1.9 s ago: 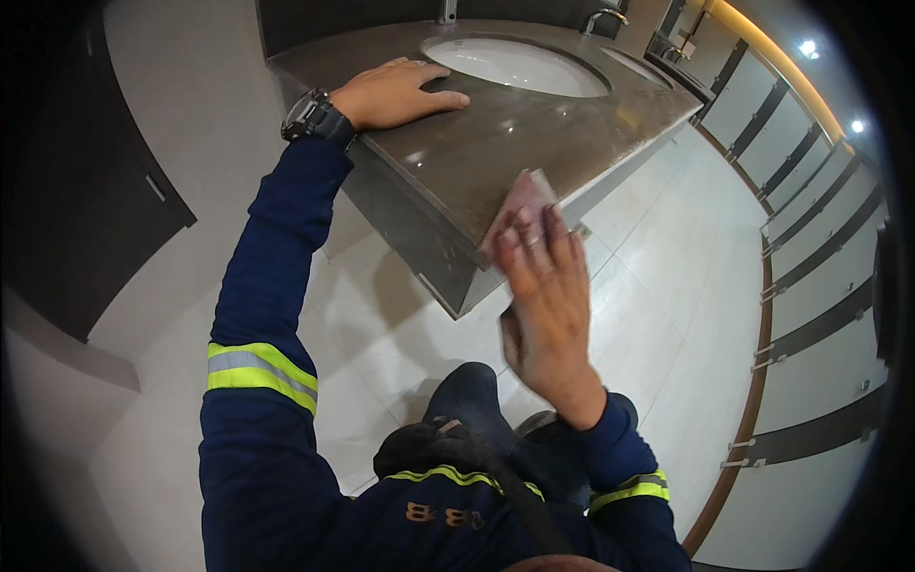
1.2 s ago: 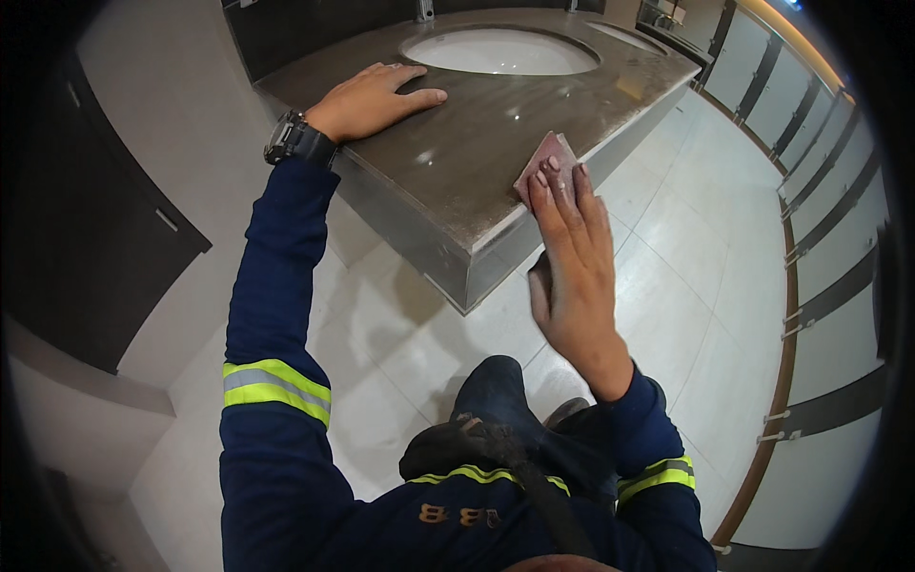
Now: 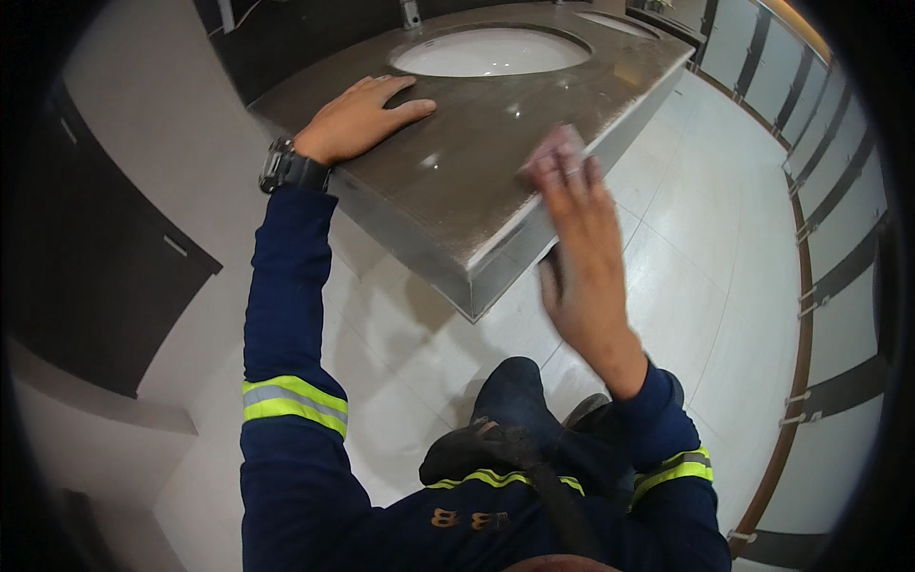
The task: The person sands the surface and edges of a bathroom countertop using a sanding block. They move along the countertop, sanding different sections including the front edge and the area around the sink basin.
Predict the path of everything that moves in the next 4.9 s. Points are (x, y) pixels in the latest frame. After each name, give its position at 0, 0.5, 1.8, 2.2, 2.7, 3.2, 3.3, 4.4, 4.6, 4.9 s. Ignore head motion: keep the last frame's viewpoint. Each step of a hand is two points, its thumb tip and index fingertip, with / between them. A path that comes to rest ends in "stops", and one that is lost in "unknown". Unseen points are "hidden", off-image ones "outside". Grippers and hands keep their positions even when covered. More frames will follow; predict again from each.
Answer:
folded reddish sandpaper: (555, 154) (566, 161) (494, 222) (553, 186) (506, 263) (542, 224) (555, 226) (468, 292) (531, 159) (604, 123)
left hand: (425, 107)/(404, 80) (427, 107)/(401, 80) (427, 109)/(408, 80) (431, 108)/(414, 75) (397, 131)/(406, 93) (396, 116)/(398, 85) (402, 122)/(408, 87) (382, 127)/(402, 87) (397, 74)/(387, 21) (611, 184)/(626, 138)
right hand: (556, 255)/(520, 178) (575, 249)/(554, 166) (450, 141)/(447, 117) (516, 108)/(514, 85) (439, 135)/(433, 101) (454, 119)/(452, 91) (447, 118)/(447, 95) (340, 190)/(339, 155) (526, 60)/(532, 58) (605, 47)/(586, 52)

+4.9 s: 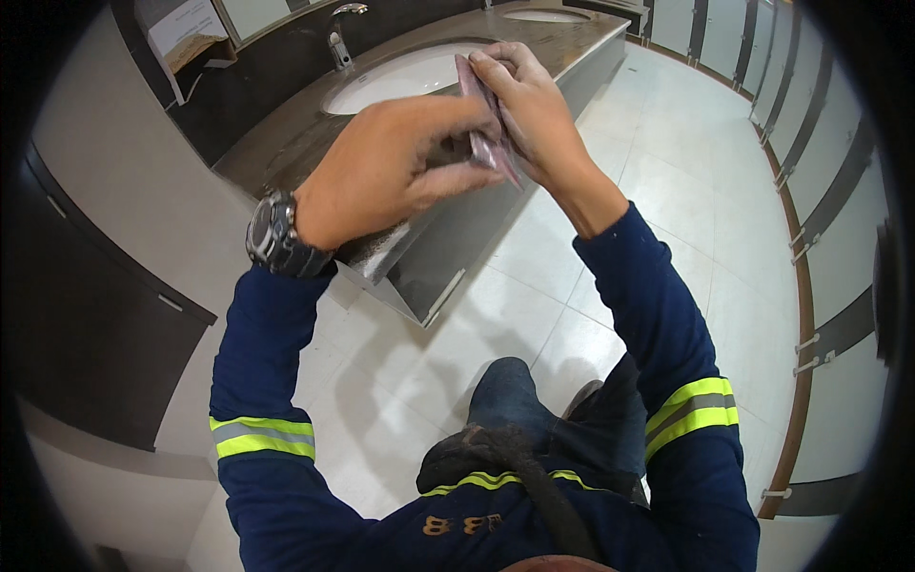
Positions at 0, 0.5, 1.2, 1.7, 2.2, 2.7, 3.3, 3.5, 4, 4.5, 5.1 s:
folded reddish sandpaper: (486, 122) (513, 136) (502, 136) (503, 159) (445, 167) (380, 219) (508, 117) (464, 156) (507, 126) (507, 153) (517, 100)
left hand: (488, 176)/(497, 129) (504, 141)/(500, 134) (388, 67)/(372, 70) (419, 93)/(397, 105) (413, 97)/(390, 109) (422, 98)/(390, 107) (407, 105)/(379, 116) (419, 101)/(392, 115) (413, 98)/(390, 107) stops
right hand: (478, 51)/(472, 60) (516, 131)/(500, 132) (528, 178)/(507, 93) (500, 169)/(485, 129) (453, 203)/(440, 187) (397, 244)/(393, 230) (490, 151)/(491, 136) (457, 200)/(455, 178) (551, 153)/(498, 80) (544, 178)/(496, 119) (504, 139)/(500, 120)

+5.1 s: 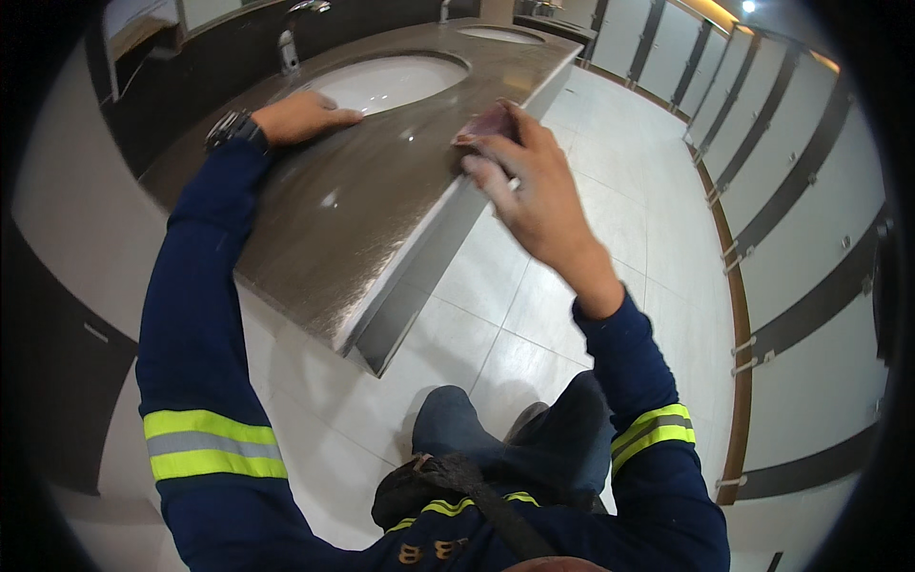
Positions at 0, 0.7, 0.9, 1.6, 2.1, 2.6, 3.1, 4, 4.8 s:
folded reddish sandpaper: (488, 129) (496, 114) (498, 111) (469, 146) (500, 122) (364, 272) (356, 277) (372, 280) (452, 164)
left hand: (357, 114)/(329, 125) (353, 121)/(322, 136) (353, 122)/(322, 134) (368, 117)/(333, 126) (365, 117)/(330, 126) (369, 117)/(333, 125) (381, 117)/(343, 118) (377, 118)/(334, 126) (364, 118)/(326, 131)
right hand: (469, 171)/(464, 149) (478, 120)/(476, 116) (471, 127)/(468, 123) (464, 171)/(465, 154) (484, 131)/(487, 128) (388, 289)/(373, 257) (359, 336)/(332, 300) (367, 330)/(340, 300) (447, 191)/(446, 175)

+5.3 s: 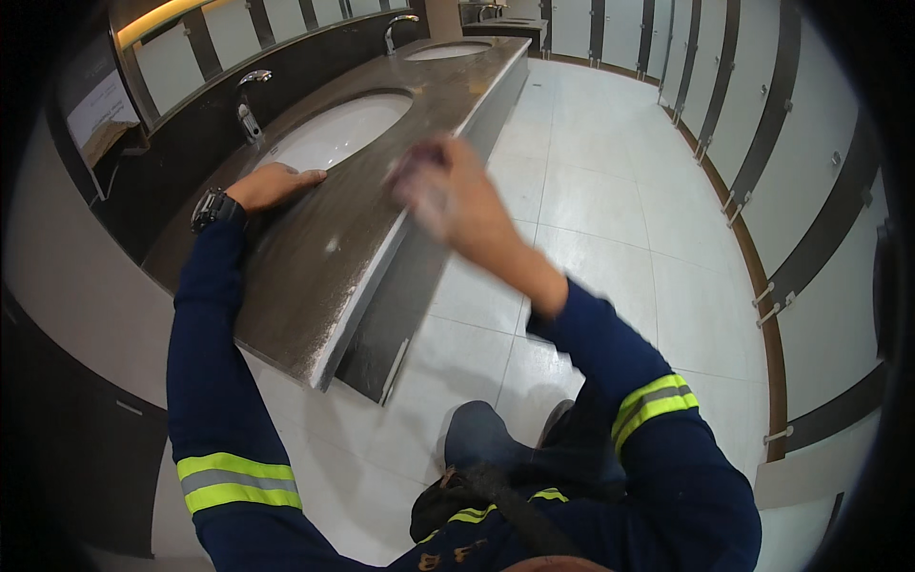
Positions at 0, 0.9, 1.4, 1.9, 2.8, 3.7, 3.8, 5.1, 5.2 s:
folded reddish sandpaper: (416, 169) (487, 102) (422, 138) (388, 189) (538, 272) (552, 239) (541, 228) (382, 301) (383, 301)
left hand: (327, 171)/(297, 188) (328, 168)/(305, 189) (319, 175)/(296, 195) (311, 179)/(284, 192) (387, 298)/(364, 207) (374, 249)/(327, 178) (378, 253)/(329, 178) (325, 172)/(299, 191) (330, 168)/(302, 186)
right hand: (415, 183)/(416, 174) (462, 110)/(467, 115) (434, 140)/(437, 133) (399, 207)/(390, 196) (532, 264)/(533, 262) (560, 230)/(538, 218) (554, 223)/(531, 204) (415, 330)/(355, 291) (416, 353)/(349, 303)

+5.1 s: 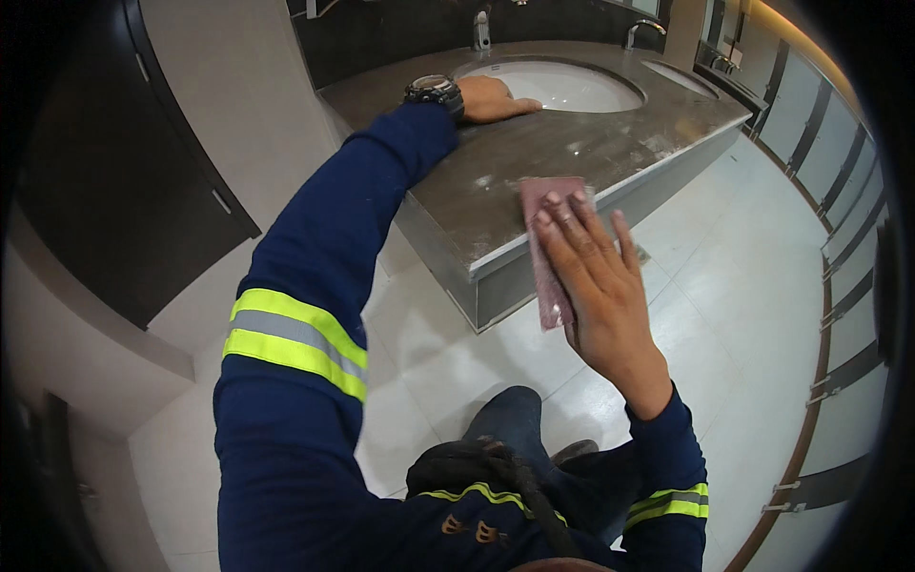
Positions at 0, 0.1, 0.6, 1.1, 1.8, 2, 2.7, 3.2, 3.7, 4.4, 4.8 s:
folded reddish sandpaper: (552, 243) (553, 244) (546, 219) (523, 211) (625, 169) (580, 189) (663, 150) (593, 172) (634, 156) (580, 178) (685, 144)
right hand: (557, 287)/(540, 219) (545, 307)/(528, 224) (544, 278)/(518, 208) (549, 259)/(523, 184) (635, 197)/(633, 141) (610, 214)/(598, 158) (658, 184)/(650, 134) (625, 201)/(614, 148) (642, 193)/(627, 141) (590, 226)/(576, 168) (684, 172)/(690, 134)

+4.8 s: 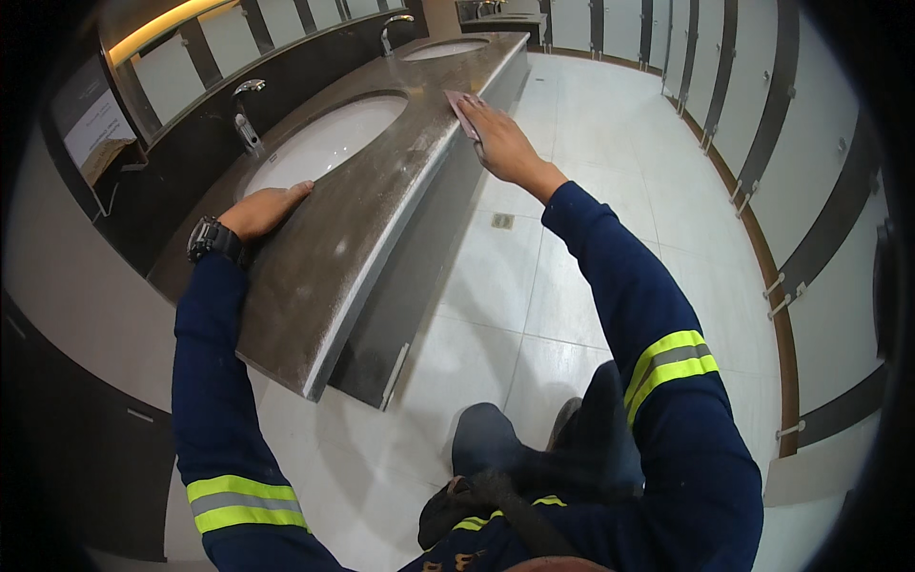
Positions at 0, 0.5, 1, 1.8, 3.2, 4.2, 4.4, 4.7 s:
folded reddish sandpaper: (463, 114) (455, 123) (341, 257) (444, 137) (447, 114) (501, 243) (497, 295) (526, 293)
left hand: (310, 180)/(295, 208) (320, 180)/(304, 206) (326, 172)/(312, 191) (322, 173)/(308, 200) (312, 182)/(294, 207) (377, 193)/(353, 149) (431, 178)/(400, 121) (444, 167)/(426, 127)
right hand: (477, 139)/(462, 103) (474, 156)/(445, 115) (409, 336)/(331, 303) (470, 190)/(428, 141) (470, 160)/(434, 113) (513, 280)/(496, 237) (520, 309)/(494, 287) (541, 305)/(519, 286)

